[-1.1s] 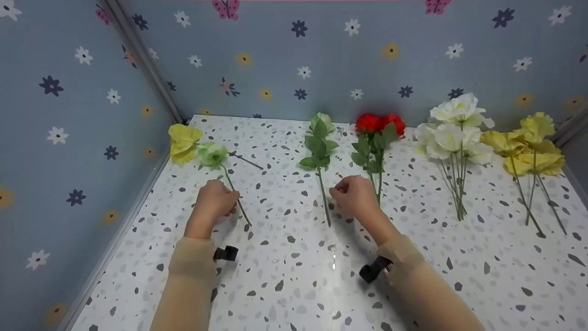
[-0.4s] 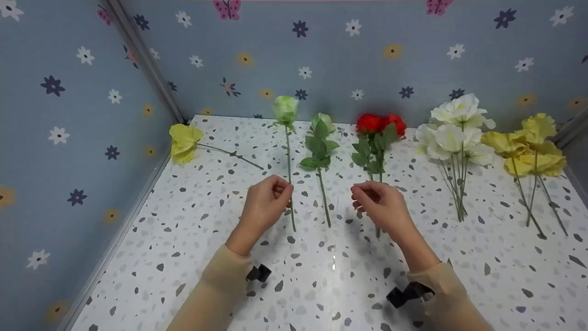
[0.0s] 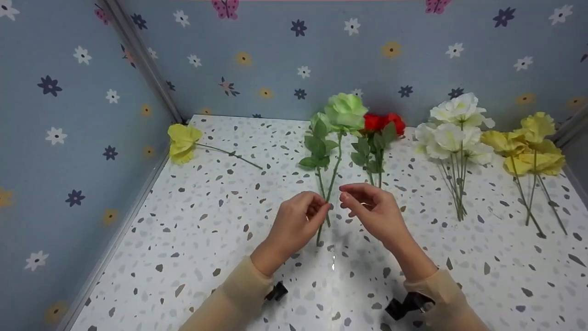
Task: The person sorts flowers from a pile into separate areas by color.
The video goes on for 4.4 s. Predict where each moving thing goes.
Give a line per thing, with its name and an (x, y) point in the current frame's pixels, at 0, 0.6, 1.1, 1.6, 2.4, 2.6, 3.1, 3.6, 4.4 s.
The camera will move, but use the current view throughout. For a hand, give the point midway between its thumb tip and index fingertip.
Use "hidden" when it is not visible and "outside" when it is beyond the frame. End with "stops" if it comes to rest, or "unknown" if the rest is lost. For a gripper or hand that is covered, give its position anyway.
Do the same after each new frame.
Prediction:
pale green rose: (345, 113) (363, 116) (395, 108) (399, 102) (378, 97) (364, 101) (346, 113) (338, 133) (335, 138)
left hand: (321, 203) (333, 215) (336, 222) (335, 219) (332, 216) (327, 211) (287, 186) (240, 169) (239, 154)
right hand: (335, 190) (337, 191) (351, 181) (345, 187) (340, 190) (339, 185) (327, 173) (320, 183) (320, 190)

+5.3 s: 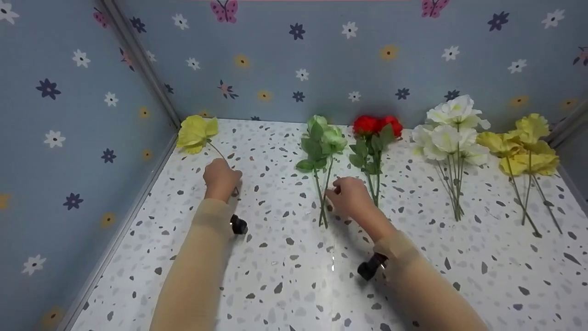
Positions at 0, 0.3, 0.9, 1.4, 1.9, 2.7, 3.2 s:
yellow flower with thin stem: (198, 134) (207, 125) (286, 92) (373, 110) (364, 106) (382, 106) (452, 81)
left hand: (227, 168) (232, 161) (300, 182) (339, 211) (344, 209) (348, 210) (314, 183)
right hand: (322, 189) (334, 180) (346, 185) (347, 188) (349, 187) (357, 185) (448, 166)

